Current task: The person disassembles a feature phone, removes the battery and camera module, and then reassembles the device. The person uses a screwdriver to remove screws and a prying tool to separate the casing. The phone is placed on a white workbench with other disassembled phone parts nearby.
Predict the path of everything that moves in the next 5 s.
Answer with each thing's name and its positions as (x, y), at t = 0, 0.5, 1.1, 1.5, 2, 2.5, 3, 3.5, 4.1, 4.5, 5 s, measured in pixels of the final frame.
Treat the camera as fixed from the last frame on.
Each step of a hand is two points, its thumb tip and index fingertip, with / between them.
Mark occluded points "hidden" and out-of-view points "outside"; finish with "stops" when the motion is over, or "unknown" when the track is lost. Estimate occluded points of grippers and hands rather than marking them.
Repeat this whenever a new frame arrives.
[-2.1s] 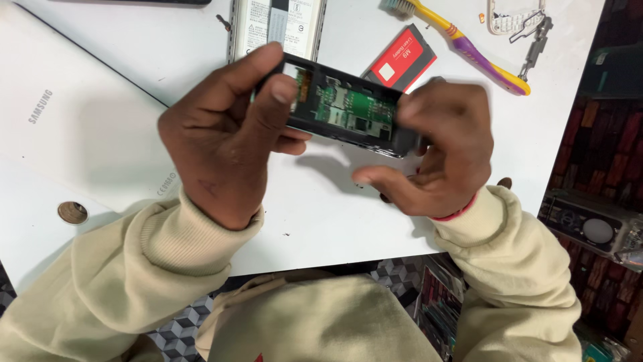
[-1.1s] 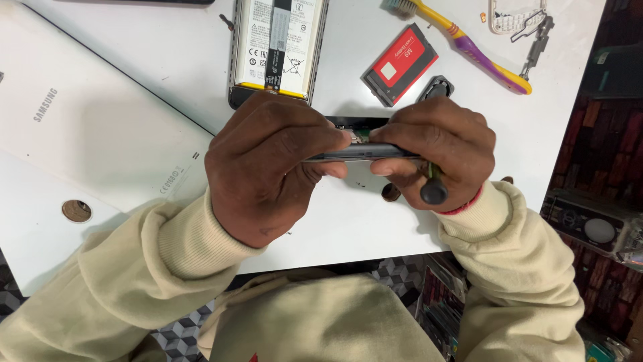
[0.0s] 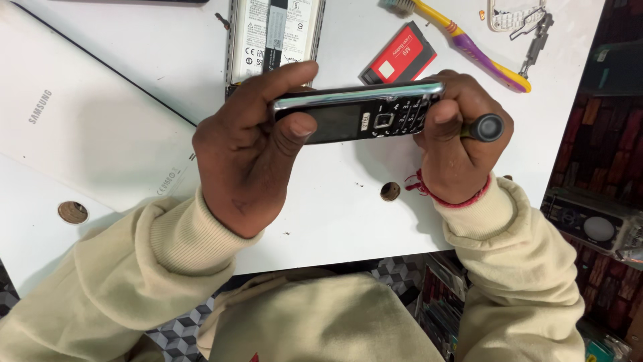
black and chrome feature phone: (358, 114) (348, 102) (348, 114) (355, 124) (364, 137) (366, 143) (363, 147) (364, 151) (362, 155) (359, 126) (362, 103)
green and black screwdriver: (476, 129) (467, 109) (452, 111) (446, 122) (454, 155) (452, 161) (450, 177) (456, 171) (460, 174) (471, 149) (394, 139)
left hand: (310, 120)/(301, 78) (298, 105)/(289, 63) (305, 117)/(298, 80) (312, 120)/(305, 84) (325, 127)/(319, 96) (333, 142)/(326, 106) (333, 138)/(323, 109) (337, 144)/(326, 112) (342, 154)/(327, 106) (346, 166)/(320, 90) (330, 145)/(315, 67)
right hand: (444, 115)/(423, 121) (430, 107)/(415, 92) (408, 115)/(412, 113) (392, 138)/(404, 132) (394, 141)/(409, 128) (379, 161)/(399, 136) (371, 163)/(391, 142) (404, 161)/(392, 140) (379, 165)/(387, 144) (397, 146)/(398, 132) (383, 146)/(377, 122)

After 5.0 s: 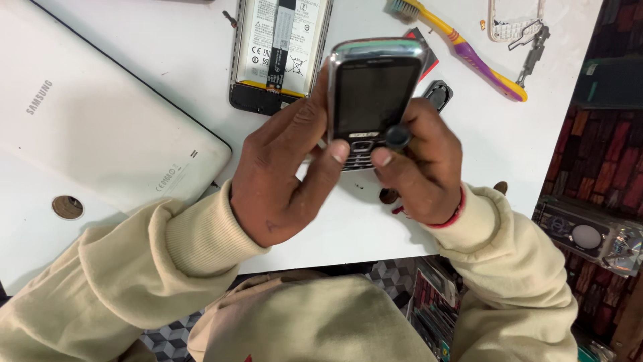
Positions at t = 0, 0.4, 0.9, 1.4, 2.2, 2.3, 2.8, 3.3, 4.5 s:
black and chrome feature phone: (369, 106) (373, 104) (371, 105) (354, 109) (341, 163) (349, 170) (362, 157) (345, 136) (359, 165)
green and black screwdriver: (398, 142) (400, 138) (394, 144) (386, 154) (405, 157) (416, 134) (420, 125) (515, 164) (416, 230)
left hand: (337, 146)/(325, 68) (344, 148)/(333, 72) (338, 154)/(335, 75) (321, 148)/(322, 72) (352, 183)/(364, 155) (361, 184)/(367, 164) (354, 163)/(351, 149) (334, 135)/(350, 121) (348, 167)/(364, 159)
right hand: (387, 148)/(381, 125) (384, 148)/(377, 119) (380, 163)/(374, 128) (361, 160)/(375, 121) (370, 161)/(392, 120) (378, 157)/(391, 113) (402, 140)/(396, 110) (540, 191)/(557, 145) (405, 243)/(453, 247)

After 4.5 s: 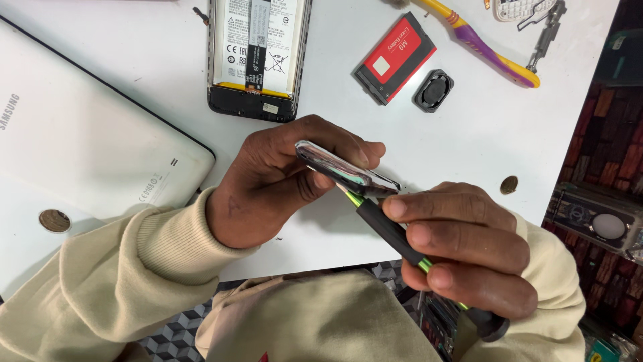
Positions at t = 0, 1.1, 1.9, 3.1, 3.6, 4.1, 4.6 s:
black and chrome feature phone: (347, 171) (350, 167) (348, 166) (350, 169) (355, 184) stops
green and black screwdriver: (407, 244) (434, 231) (415, 243) (439, 228) (395, 262) (401, 254) (411, 267)
left hand: (334, 174)/(352, 165) (341, 180)/(362, 165) (341, 180)/(361, 160) (340, 183)/(362, 156) (335, 187)/(355, 175) (337, 192)/(358, 173) (339, 190)/(357, 170)
right hand: (395, 258)/(447, 265) (434, 236)/(484, 237) (388, 232)/(451, 249) (440, 234)/(484, 239) (388, 272)/(434, 288) (391, 268)/(447, 284) (403, 272)/(463, 282)

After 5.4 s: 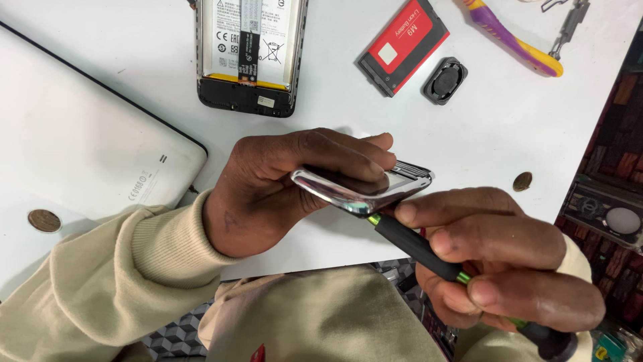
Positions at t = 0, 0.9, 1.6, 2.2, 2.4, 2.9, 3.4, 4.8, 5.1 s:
green and black screwdriver: (442, 263) (425, 274) (435, 260) (436, 261) (444, 259) (456, 260) (447, 272) (444, 266) (445, 266)
left hand: (346, 196)/(365, 175) (345, 196)/(371, 177) (345, 193)/(366, 174) (348, 192)/(372, 165) (348, 193)/(372, 168) (347, 194)/(376, 163) (349, 198)/(372, 177) (351, 193)/(376, 166) (350, 195)/(378, 162)
right hand: (424, 268)/(485, 273) (409, 281)/(476, 286) (423, 260)/(489, 271) (420, 267)/(485, 269) (421, 266)/(492, 261) (443, 267)/(506, 263) (424, 259)/(494, 275) (417, 258)/(494, 275) (415, 254)/(492, 270)

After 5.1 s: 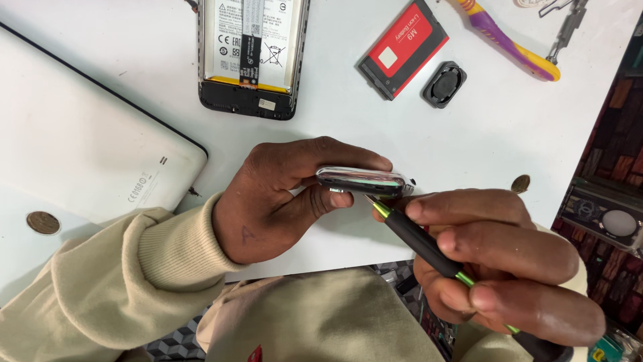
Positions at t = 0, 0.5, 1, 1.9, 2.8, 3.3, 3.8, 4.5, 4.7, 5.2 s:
black and chrome feature phone: (363, 182) (365, 184) (367, 182) (346, 174) (335, 169) (341, 171) (339, 167) (348, 156) stops
green and black screwdriver: (447, 266) (459, 264) (463, 266) (534, 104) (419, 118) (420, 128) (422, 172) (420, 183) (419, 184) (413, 194)
red phone battery: (401, 49) (401, 49) (401, 49) (401, 49) (402, 57) (403, 88) (385, 124) (346, 174) (344, 172) (347, 177)
left hand: (353, 196)/(380, 164) (354, 199)/(381, 165) (359, 195)/(386, 160) (334, 170)/(339, 103) (294, 170)/(333, 119) (354, 224)/(352, 135) (345, 225)/(342, 91) (347, 229)/(388, 120) (347, 229)/(386, 118) (341, 197)/(361, 112)
right hand: (416, 254)/(493, 271) (442, 264)/(502, 268) (460, 271)/(508, 253) (546, 91)/(614, 27) (439, 104)/(392, 53) (408, 97)/(406, 49) (395, 127)/(368, 112) (371, 176)/(345, 178) (372, 183)/(340, 178) (390, 156)/(354, 149)

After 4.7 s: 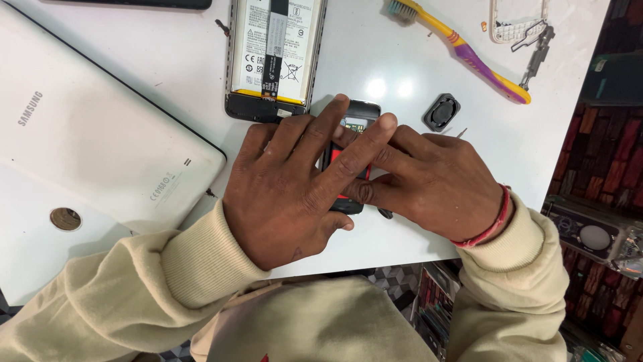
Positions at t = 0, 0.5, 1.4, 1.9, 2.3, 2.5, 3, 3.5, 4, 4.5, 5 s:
black and chrome feature phone: (350, 157) (352, 160) (350, 158) (348, 169) (347, 168) (346, 168) (342, 172) (346, 171) (353, 156) (374, 177) (373, 186)
green and black screwdriver: (414, 184) (410, 192) (400, 177) (396, 198) (394, 201) (393, 201) (388, 204) (389, 202) (383, 196) (411, 192) (423, 210)
red phone battery: (347, 174) (351, 178) (352, 176) (354, 185) (352, 183) (351, 183) (349, 191) (350, 190) (357, 182) hidden hidden
left hand: (350, 227)/(387, 121) (345, 195)/(364, 117) (341, 172)/(352, 148) (322, 167)/(352, 138) (320, 168)/(348, 139) (325, 166)/(348, 143) (325, 172)/(350, 160) (327, 159)/(342, 117) (353, 176)/(356, 106) (355, 199)/(355, 139) (359, 208)/(367, 150)
right hand: (372, 184)/(343, 180) (387, 159)/(357, 152) (407, 164)/(366, 153) (361, 210)/(362, 145) (355, 235)/(353, 147) (354, 233)/(356, 148) (360, 232)/(355, 158) (347, 230)/(351, 153) (347, 218)/(366, 151) (377, 205)/(414, 128) (371, 204)/(394, 159)

